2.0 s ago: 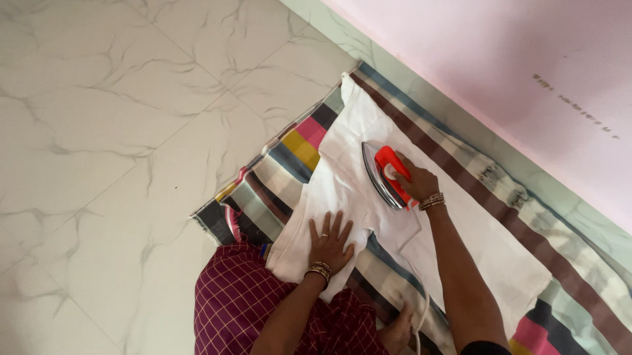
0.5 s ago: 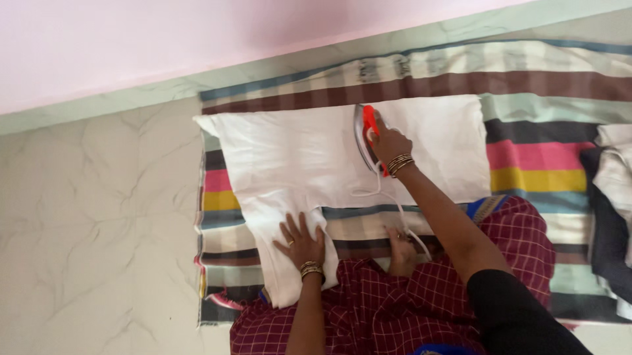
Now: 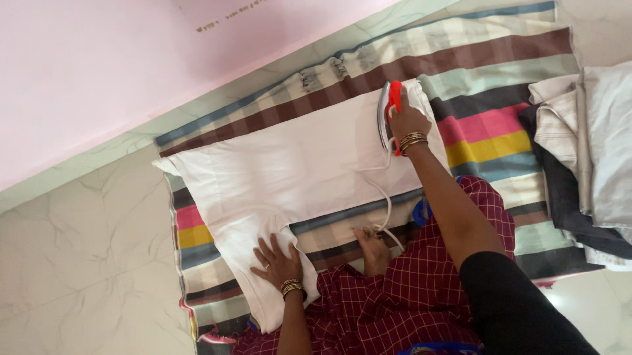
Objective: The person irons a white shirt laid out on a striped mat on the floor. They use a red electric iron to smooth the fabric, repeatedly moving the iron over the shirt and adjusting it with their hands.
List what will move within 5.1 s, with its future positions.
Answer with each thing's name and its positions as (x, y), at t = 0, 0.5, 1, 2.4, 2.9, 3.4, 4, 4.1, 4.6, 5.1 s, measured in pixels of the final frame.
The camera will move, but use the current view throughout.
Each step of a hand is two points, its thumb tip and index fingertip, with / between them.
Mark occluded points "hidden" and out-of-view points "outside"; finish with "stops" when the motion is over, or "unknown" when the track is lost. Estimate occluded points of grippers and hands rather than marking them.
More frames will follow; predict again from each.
red electric iron: (392, 116) (416, 113) (401, 139) (374, 180) (344, 188) (332, 187) (312, 178) (303, 179) (266, 193) (234, 196)
left hand: (291, 245)/(271, 235) (291, 244)/(272, 234) (290, 255)/(271, 242) (298, 270)/(282, 256) (299, 271)/(283, 257) (295, 262)/(279, 254) (296, 263)/(276, 256) stops
right hand: (393, 109)/(404, 86) (417, 107)/(429, 85) (412, 139)/(406, 113) (385, 171)/(373, 163) (354, 180)/(343, 171) (339, 179)/(331, 170) (315, 171)/(315, 162) (308, 172)/(308, 163) (270, 181)/(266, 175) (238, 183)/(237, 178)

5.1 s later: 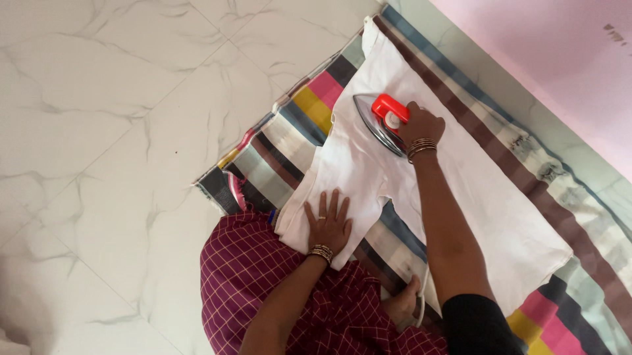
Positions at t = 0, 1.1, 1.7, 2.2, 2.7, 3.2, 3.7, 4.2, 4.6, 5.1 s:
red electric iron: (385, 121) (392, 91) (455, 196) (517, 270) (543, 260) (508, 284) (458, 232) (382, 157) (387, 175) (474, 285)
left hand: (351, 221)/(346, 197) (349, 221)/(344, 198) (339, 222)/(336, 199) (337, 217)/(336, 197) (332, 220)/(331, 200) (334, 217)/(332, 195) (333, 214)/(330, 192) (332, 214)/(330, 192) (331, 215)/(328, 193) (328, 211)/(326, 189)
right hand: (403, 120)/(409, 117) (392, 86)/(410, 90) (462, 192)/(473, 201) (525, 268)/(534, 281) (549, 258)/(562, 271) (515, 286)/(531, 285) (460, 236)/(476, 226) (384, 158)/(398, 145) (390, 179)/(402, 165) (478, 291)/(492, 284)

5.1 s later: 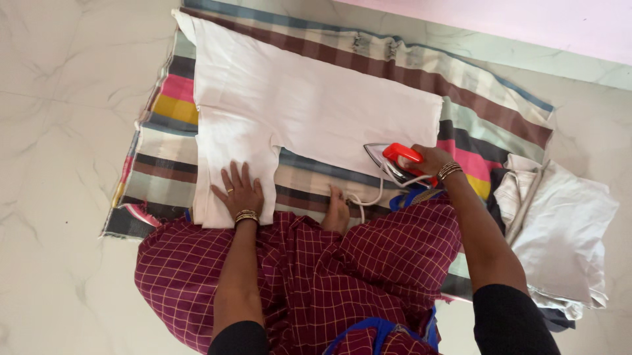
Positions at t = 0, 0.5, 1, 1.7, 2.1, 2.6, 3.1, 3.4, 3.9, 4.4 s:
red electric iron: (400, 163) (355, 151) (334, 131) (361, 130) (332, 108) (420, 124) (407, 111) (447, 133) (336, 104) (310, 86)
right hand: (404, 164)/(412, 154) (360, 152)/(365, 138) (339, 129)/(344, 117) (364, 129)/(375, 119) (334, 103)/(347, 97) (420, 119)/(437, 117) (404, 103)/(419, 107) (442, 119)/(452, 131) (331, 98)/(350, 97) (307, 78)/(324, 77)

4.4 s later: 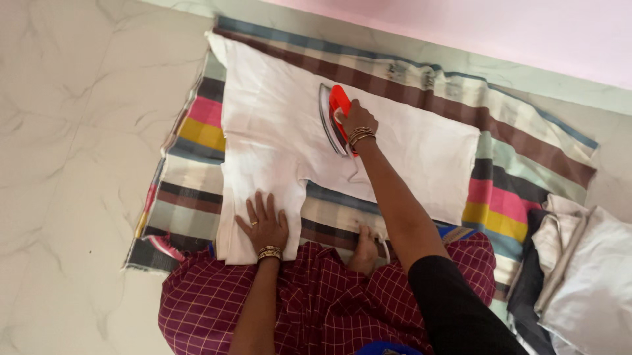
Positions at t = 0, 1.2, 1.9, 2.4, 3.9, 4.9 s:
red electric iron: (338, 118) (457, 185) (389, 196) (357, 173) (271, 216) (291, 245)
left hand: (282, 212)/(269, 194) (276, 217)/(264, 198) (275, 249)/(259, 213) (281, 258)/(267, 210) (241, 221)/(243, 217) (254, 206)/(250, 198)
right hand: (336, 111)/(352, 110) (463, 186)/(474, 177) (390, 196)/(396, 180) (358, 170)/(368, 158) (275, 215)/(280, 200) (286, 258)/(286, 234)

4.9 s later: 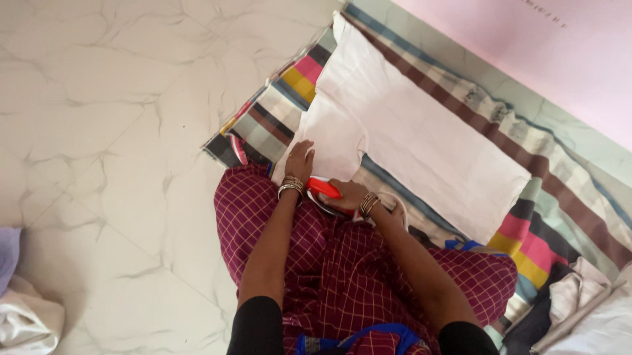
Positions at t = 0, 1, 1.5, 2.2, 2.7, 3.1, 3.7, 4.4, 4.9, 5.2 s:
red electric iron: (329, 195) (332, 109) (335, 99) (339, 79) (353, 71) (382, 99) (430, 164) (471, 223) (414, 216) (400, 205)
left hand: (312, 152)/(312, 144) (320, 157)/(314, 136) (320, 156)/(315, 137) (319, 160)/(315, 140) (315, 161)/(313, 140) (316, 161)/(313, 141) (307, 164)/(306, 145) (304, 167)/(303, 149) (301, 172)/(299, 152) (277, 179)/(262, 157)
right hand: (321, 201)/(327, 186) (334, 100)/(344, 93) (339, 87)/(347, 82) (342, 67)/(353, 65) (356, 59)/(369, 57) (386, 90)/(398, 89) (439, 155)/(450, 158) (480, 218)/(494, 219) (414, 214)/(420, 202) (402, 207)/(408, 191)

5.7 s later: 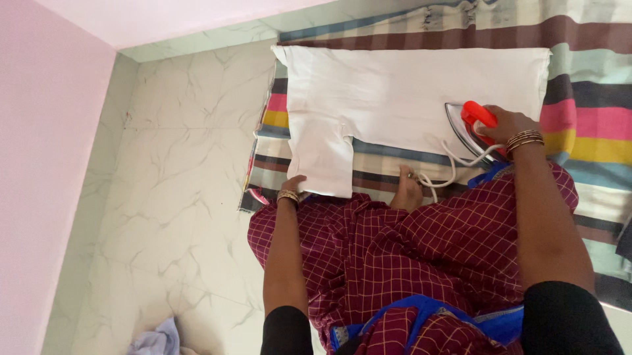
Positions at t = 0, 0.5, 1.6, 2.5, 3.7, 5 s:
red electric iron: (475, 130) (473, 134) (467, 123) (545, 98) (475, 103) (482, 91)
white shirt: (387, 102) (407, 97) (391, 88) (438, 93) (370, 114) (386, 118)
left hand: (305, 173)/(304, 175) (295, 67)/(299, 69) (284, 86)/(274, 98) (417, 111)/(417, 97) (367, 141)/(348, 113) (363, 152)/(349, 133)
right hand: (476, 131)/(485, 108) (472, 133)/(483, 116) (468, 120)/(482, 103) (537, 95)/(566, 87) (473, 106)/(495, 88) (474, 100)/(503, 77)

